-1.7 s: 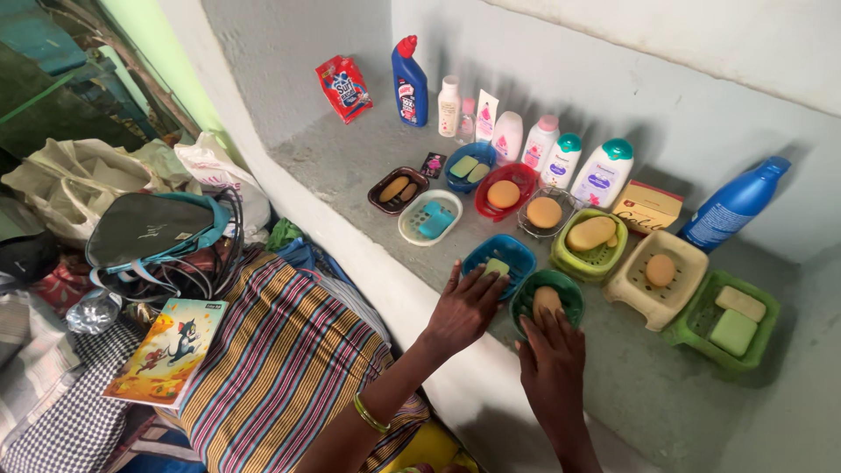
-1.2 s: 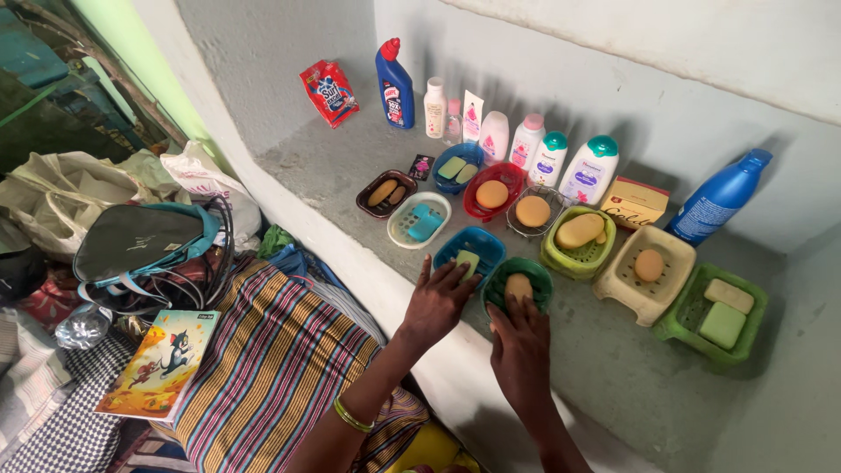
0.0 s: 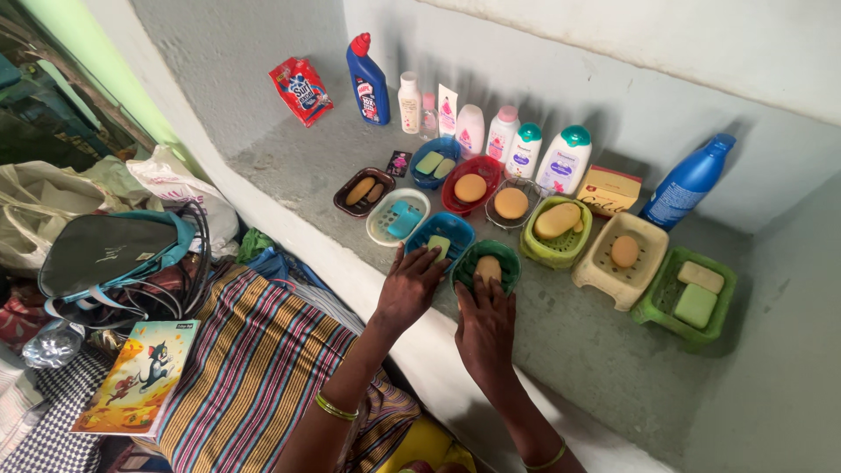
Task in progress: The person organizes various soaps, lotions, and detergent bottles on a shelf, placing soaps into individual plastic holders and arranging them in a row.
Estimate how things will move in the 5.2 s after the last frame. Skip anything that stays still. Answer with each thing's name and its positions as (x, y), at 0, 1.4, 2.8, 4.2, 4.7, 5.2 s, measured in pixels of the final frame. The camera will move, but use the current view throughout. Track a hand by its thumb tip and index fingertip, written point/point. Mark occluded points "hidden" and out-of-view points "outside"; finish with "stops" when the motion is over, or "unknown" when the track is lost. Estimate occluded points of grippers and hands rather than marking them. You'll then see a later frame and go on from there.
left hand: (441, 275)/(446, 257) (626, 303)/(645, 271) (625, 297)/(645, 276) stops
right hand: (465, 310)/(460, 284) (645, 322)/(663, 294) (653, 317)/(667, 288) (652, 311)/(667, 291) (642, 311)/(675, 294) (642, 305)/(693, 302)

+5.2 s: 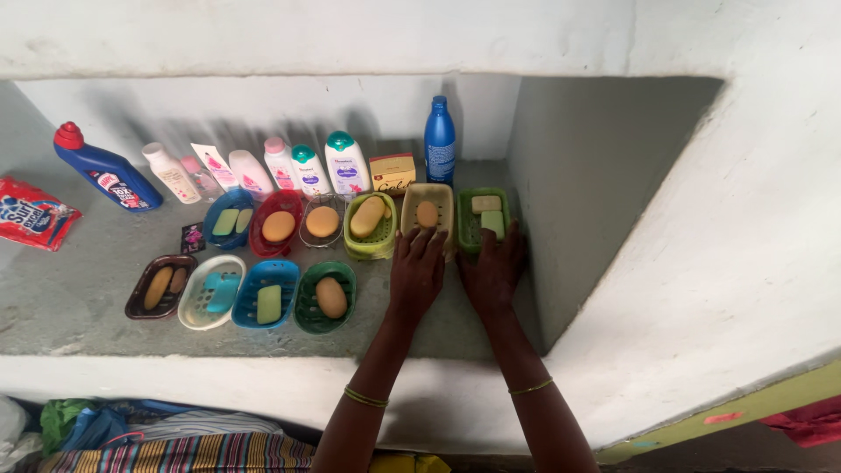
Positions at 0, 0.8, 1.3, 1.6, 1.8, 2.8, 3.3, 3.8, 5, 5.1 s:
green rectangular soap dish with two soaps: (485, 219) (436, 209) (452, 217) (452, 217) (460, 221) (487, 214) (483, 231) stops
left hand: (439, 253)/(442, 231) (432, 252)/(404, 214) (440, 259)/(413, 216) (440, 254)/(414, 215) (439, 253)/(411, 215) (422, 249)/(421, 229) (422, 251)/(423, 232) (417, 253)/(425, 236) (408, 250)/(403, 226) (409, 252)/(403, 226)
right hand: (458, 250)/(486, 229) (431, 264)/(444, 242) (454, 248)/(472, 218) (452, 247)/(472, 216) (443, 253)/(473, 216) (452, 255)/(490, 210) (453, 260)/(488, 221) (456, 260)/(480, 220) (452, 254)/(458, 232) (448, 257)/(451, 233)

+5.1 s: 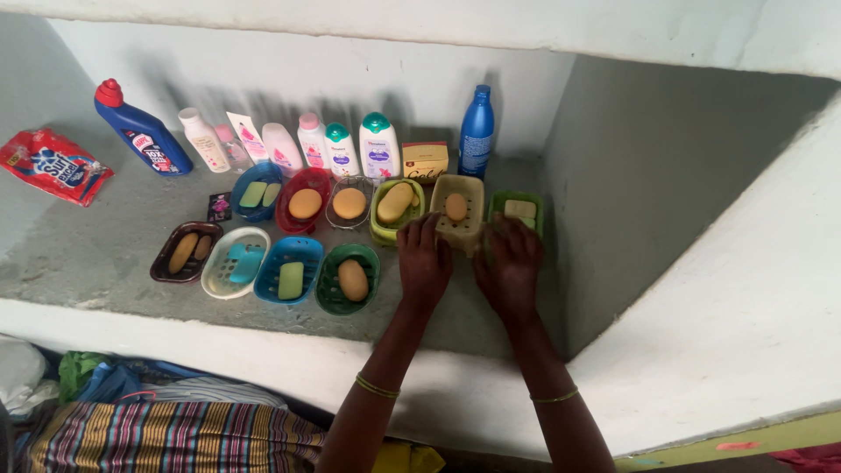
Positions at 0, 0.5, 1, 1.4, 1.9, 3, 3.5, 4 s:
left hand: (440, 240)/(437, 214) (444, 241)/(448, 223) (436, 238)/(428, 205) (441, 236)/(440, 215) (458, 240)/(447, 216) (407, 240)/(409, 227) (400, 219)/(388, 208) (390, 201)/(385, 196)
right hand: (479, 249)/(486, 225) (473, 253)/(464, 241) (467, 257)/(466, 244) (463, 263)/(468, 246) (469, 255)/(467, 238) stops

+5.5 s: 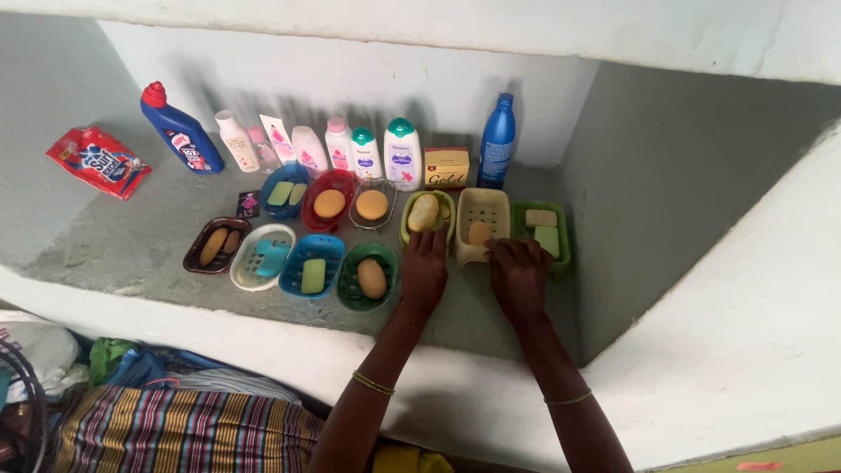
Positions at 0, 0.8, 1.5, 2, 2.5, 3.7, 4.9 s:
left hand: (437, 251)/(444, 223) (444, 247)/(450, 226) (443, 252)/(441, 234) (440, 253)/(437, 232) (438, 254)/(440, 234) (413, 242)/(414, 216) (370, 314)/(363, 296)
right hand: (490, 258)/(488, 246) (530, 265)/(537, 237) (507, 258)/(510, 239) (461, 253)/(460, 237) (461, 252)/(460, 237) (441, 263)/(431, 236) (439, 257)/(433, 240)

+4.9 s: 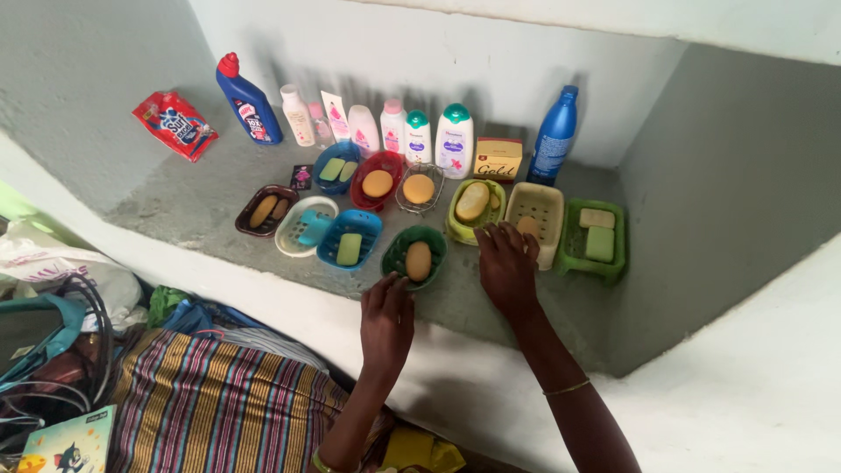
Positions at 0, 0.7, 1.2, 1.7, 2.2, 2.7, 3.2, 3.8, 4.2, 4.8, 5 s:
left hand: (408, 298)/(403, 279) (403, 291)/(392, 266) (426, 215)/(428, 208) (426, 219)/(435, 214) (431, 221)/(441, 217) (383, 205)/(382, 198) (389, 202)/(380, 201) (387, 199)/(395, 193) (393, 204)/(397, 203) (396, 201)/(395, 203) (367, 181)/(367, 179)
right hand: (483, 250)/(479, 231) (482, 250)/(479, 229) (486, 247)/(482, 226) (484, 246)/(482, 225) (488, 246)/(483, 226) (480, 242)/(476, 222) (431, 218)/(419, 209) (435, 218)/(421, 211) (437, 219)/(424, 212) (421, 211)/(409, 191) (438, 262)/(452, 223)

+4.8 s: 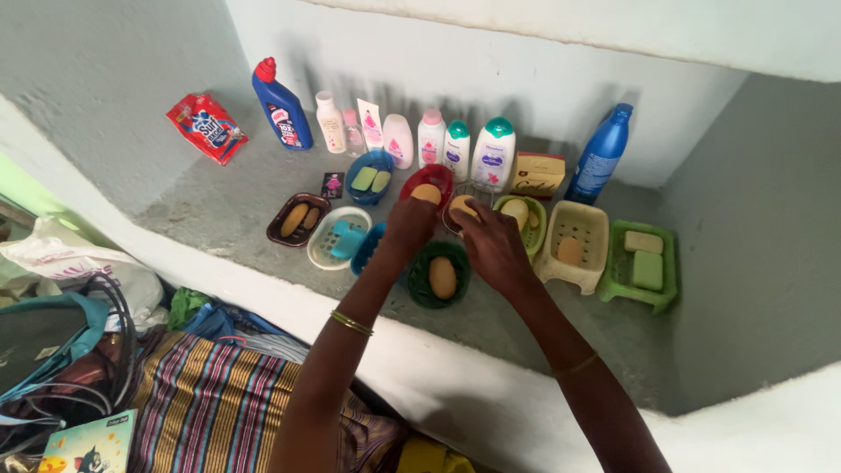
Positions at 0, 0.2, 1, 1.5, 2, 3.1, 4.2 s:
translucent blue soap dish with two green soaps: (369, 177) (370, 175) (376, 179) (386, 184) stops
left hand: (433, 217)/(431, 219) (405, 195)/(405, 193) (368, 205)/(380, 198) (376, 209)/(388, 202) (378, 211)/(386, 203) (324, 220)/(322, 203) (323, 214)/(312, 198)
right hand: (464, 233)/(453, 213) (494, 299)/(515, 262) (664, 439)/(677, 413) outside/(706, 464) outside/(699, 472) (470, 270)/(443, 263) (418, 110)/(421, 104)

